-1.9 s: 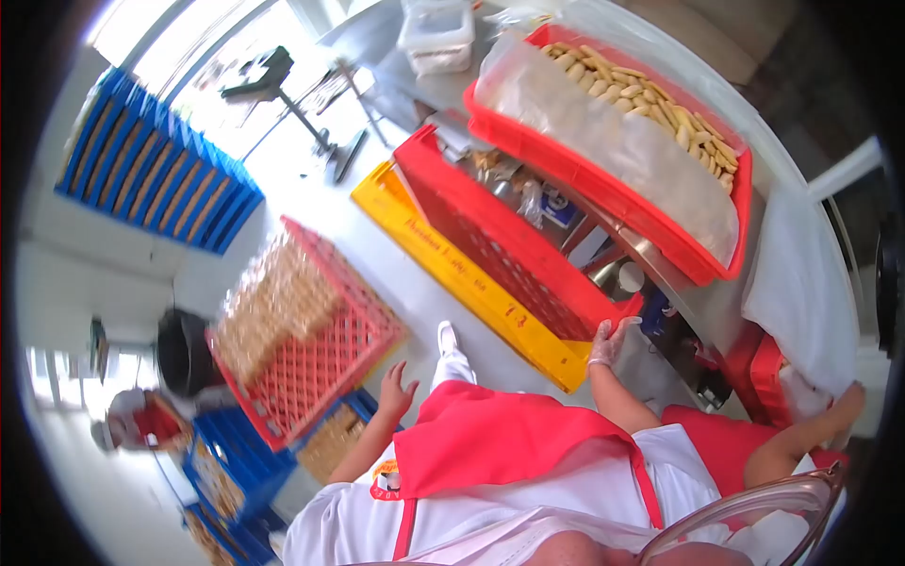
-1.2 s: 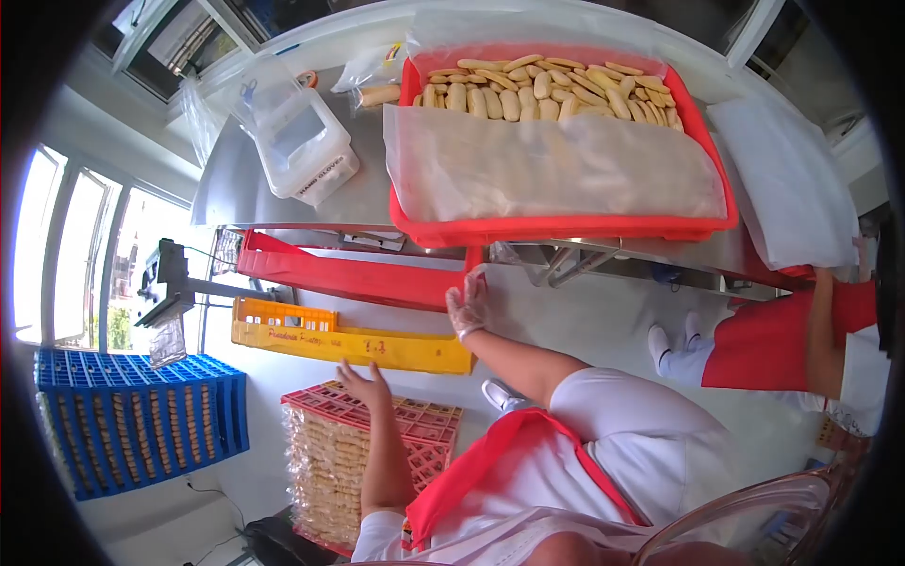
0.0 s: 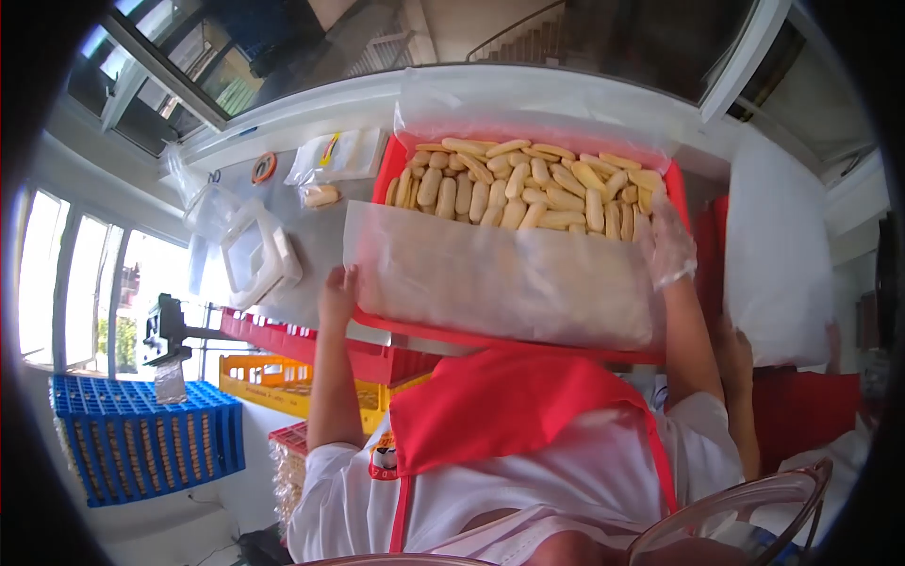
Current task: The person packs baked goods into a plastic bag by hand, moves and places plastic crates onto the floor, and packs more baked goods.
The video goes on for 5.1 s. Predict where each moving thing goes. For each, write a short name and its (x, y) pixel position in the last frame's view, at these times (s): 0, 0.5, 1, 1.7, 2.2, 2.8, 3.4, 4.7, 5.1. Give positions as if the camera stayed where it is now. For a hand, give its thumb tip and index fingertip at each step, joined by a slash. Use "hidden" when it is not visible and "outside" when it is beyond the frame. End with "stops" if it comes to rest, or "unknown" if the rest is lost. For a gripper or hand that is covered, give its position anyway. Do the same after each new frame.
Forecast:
translucent plastic liner sheet: (506, 276) (521, 260) (528, 250) (508, 240) (519, 246) stops
clear plastic container: (259, 255) (259, 255) (259, 255) (259, 255) (252, 254) (294, 185) (434, 158) stops
plastic bag with yellow label: hidden hidden hidden hidden hidden (259, 211) hidden hidden (329, 149)
left hand: (352, 268)/(347, 269) (412, 106)/(396, 110) (385, 178)/(398, 172) (402, 280)/(395, 237) (290, 271)/(261, 257) (312, 251)/(302, 217) (366, 248)/(376, 190) (322, 148)/(314, 151) (307, 135)/(309, 138)
right hand: (645, 225)/(659, 198) (655, 130)/(676, 134) (668, 216)/(663, 217) (499, 235)/(501, 198) (511, 229)/(505, 201) (506, 232)/(504, 203) (568, 264)/(559, 237) (628, 326)/(632, 313) (635, 319)/(638, 306)

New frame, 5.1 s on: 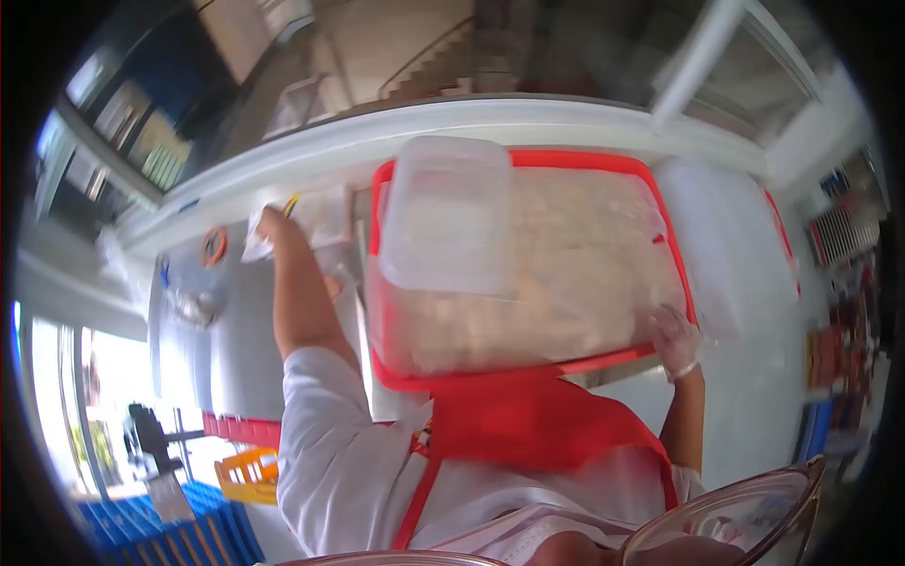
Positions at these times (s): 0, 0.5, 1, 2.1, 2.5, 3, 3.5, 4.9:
plastic bag with yellow label: (287, 215) (281, 214) (625, 178) (729, 254) (730, 267) (727, 263) (722, 260) (739, 269)
plastic bag with yellow label: hidden hidden hidden hidden (275, 229) (273, 225) (264, 226) (335, 347)
left hand: (261, 202)/(262, 206) (263, 204)/(246, 220) (599, 154)/(554, 89) (271, 246)/(279, 221) (298, 249)/(299, 252) (279, 231)/(277, 238) (260, 228)/(250, 236) (308, 325)/(295, 307)
right hand: (657, 324)/(658, 313) (656, 318)/(658, 305) (690, 200)/(666, 177) (729, 263)/(737, 263) (755, 269)/(764, 269) (745, 285)/(753, 277) (726, 288)/(731, 273) (666, 280)/(663, 263)

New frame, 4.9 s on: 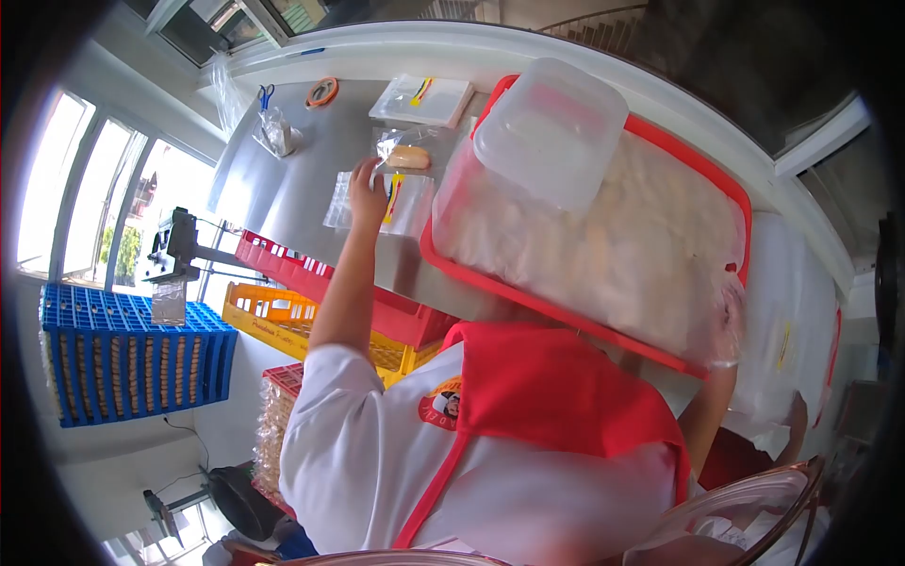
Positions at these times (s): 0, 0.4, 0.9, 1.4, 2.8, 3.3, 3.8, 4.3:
clear bag of biscuits: (407, 156) (417, 157) (387, 136) (613, 305) (603, 284) (601, 283) (595, 292) (605, 291)
left hand: (381, 177)/(377, 158) (414, 146)/(418, 131) (343, 126)/(351, 119) (635, 271)/(638, 252) (580, 231)/(598, 238) (576, 233)/(596, 231) (585, 230)/(607, 241) (597, 244)/(612, 254)
right hand: (721, 306)/(725, 288) (674, 290)/(680, 264) (582, 171)/(608, 144) (650, 309)/(658, 293) (652, 317)/(650, 293) (655, 316)/(646, 312) (623, 335)/(618, 302) (622, 314)/(629, 278)

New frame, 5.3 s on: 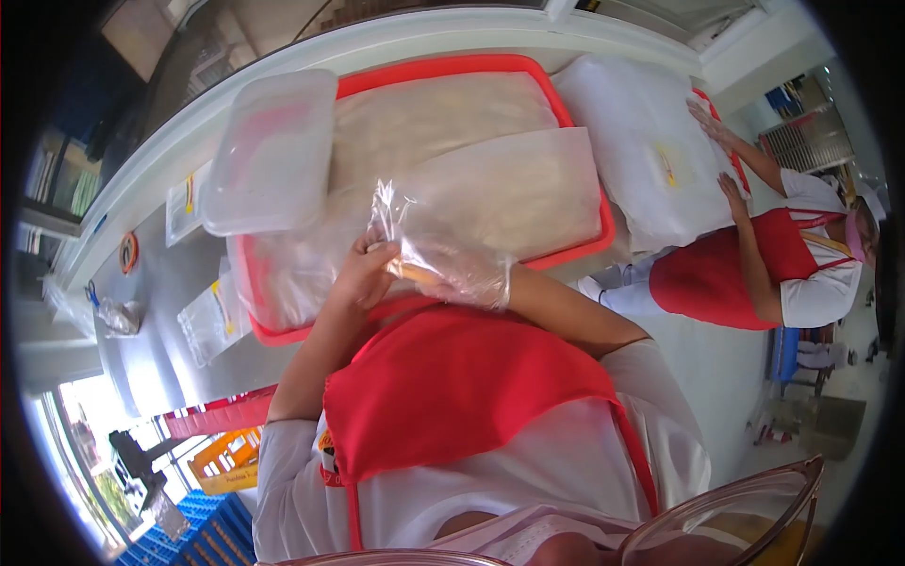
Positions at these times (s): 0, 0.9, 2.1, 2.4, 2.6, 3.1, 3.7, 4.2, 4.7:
translucent plastic liner sheet: (438, 177) (450, 224) stops
clear bag of biscuits: (417, 259) (381, 232) (381, 226) (379, 227) (378, 228) (382, 230) (381, 231) (378, 228) (395, 241)
handful of ladyfinger biscuits: hidden hidden hidden (544, 158) (549, 157) (544, 168) (543, 167) (498, 189) (471, 210)
left hand: (394, 245)/(400, 226) (339, 227)/(360, 213) (341, 227)/(358, 214) (339, 227)/(359, 214) (339, 228)/(360, 214) (338, 229)/(363, 212) (340, 229)/(365, 209) (347, 228)/(353, 210) (358, 230)/(364, 210)
right hand: (427, 286)/(402, 256) (540, 192)/(548, 180) (556, 184)/(564, 174) (551, 185)/(556, 170) (554, 180)/(562, 165) (547, 185)/(556, 162) (546, 183)/(555, 161) (515, 196)/(517, 191) (481, 229)/(479, 206)

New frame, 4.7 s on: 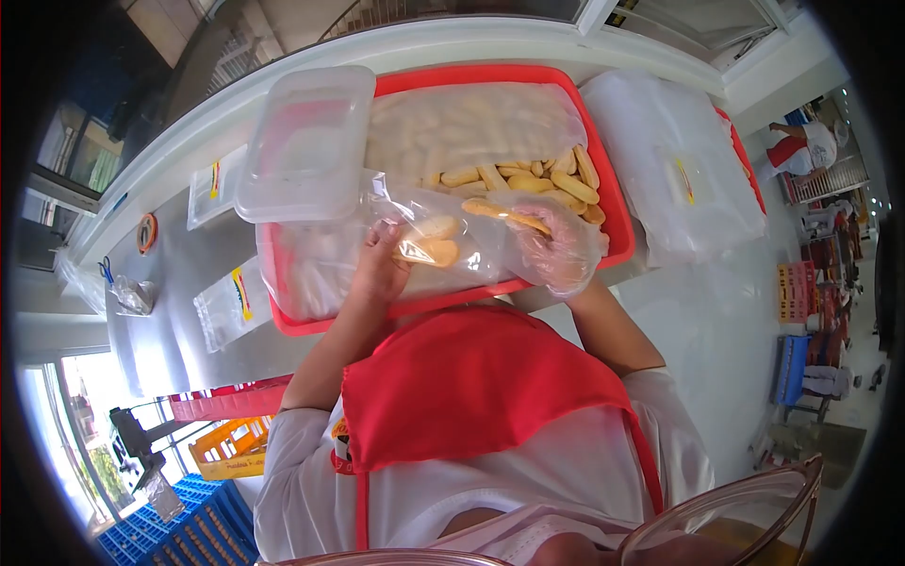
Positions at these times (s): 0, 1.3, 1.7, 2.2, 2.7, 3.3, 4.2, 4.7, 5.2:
clear bag of biscuits: (427, 241) (444, 258) (449, 296) (450, 299) (443, 322) (430, 295) (412, 275) stops
handful of ladyfinger biscuits: (505, 215) (458, 255) (453, 295) (456, 296) hidden hidden hidden hidden hidden
left hand: (392, 226)/(398, 208) (416, 259)/(428, 220) (427, 286)/(431, 281) (429, 310)/(423, 275) (423, 323)/(414, 293) (399, 285)/(401, 263) (375, 264)/(390, 243) stops
right hand: (513, 234)/(513, 212) (476, 286)/(455, 247) (478, 309)/(451, 285) (482, 320)/(456, 286) (483, 337)/(447, 311) (536, 262)/(516, 253) (580, 195)/(575, 176) (570, 197)/(582, 181) (576, 197)/(585, 183)

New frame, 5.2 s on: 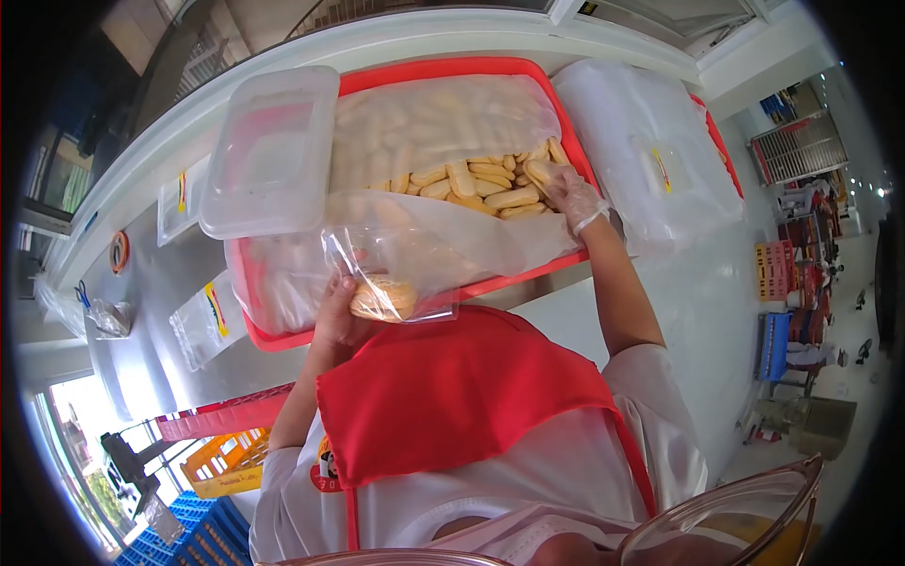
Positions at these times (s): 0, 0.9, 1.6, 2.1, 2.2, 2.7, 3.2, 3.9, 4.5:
clear bag of biscuits: (383, 287) (386, 286) (385, 285) (381, 284) (384, 284) (376, 285) (385, 273) (401, 277) (403, 277)
handful of ladyfinger biscuits: (540, 174) (510, 147) (529, 179) (512, 182) (514, 185) (492, 226) (476, 243) (445, 238) (397, 251)
left hand: (347, 281)/(360, 254) (349, 279)/(362, 252) (352, 278)/(364, 253) (351, 281)/(357, 251) (356, 284)/(357, 252) (358, 316)/(331, 265) (356, 282)/(353, 246) (327, 268)/(371, 241) (378, 277)/(373, 240)
right hand: (551, 190)/(559, 175) (507, 169)/(527, 160) (537, 190)/(550, 179) (520, 205)/(530, 183) (522, 208)/(532, 184) (516, 246)/(518, 211) (502, 264)/(499, 222) (492, 260)/(470, 222) (465, 244)/(449, 236)

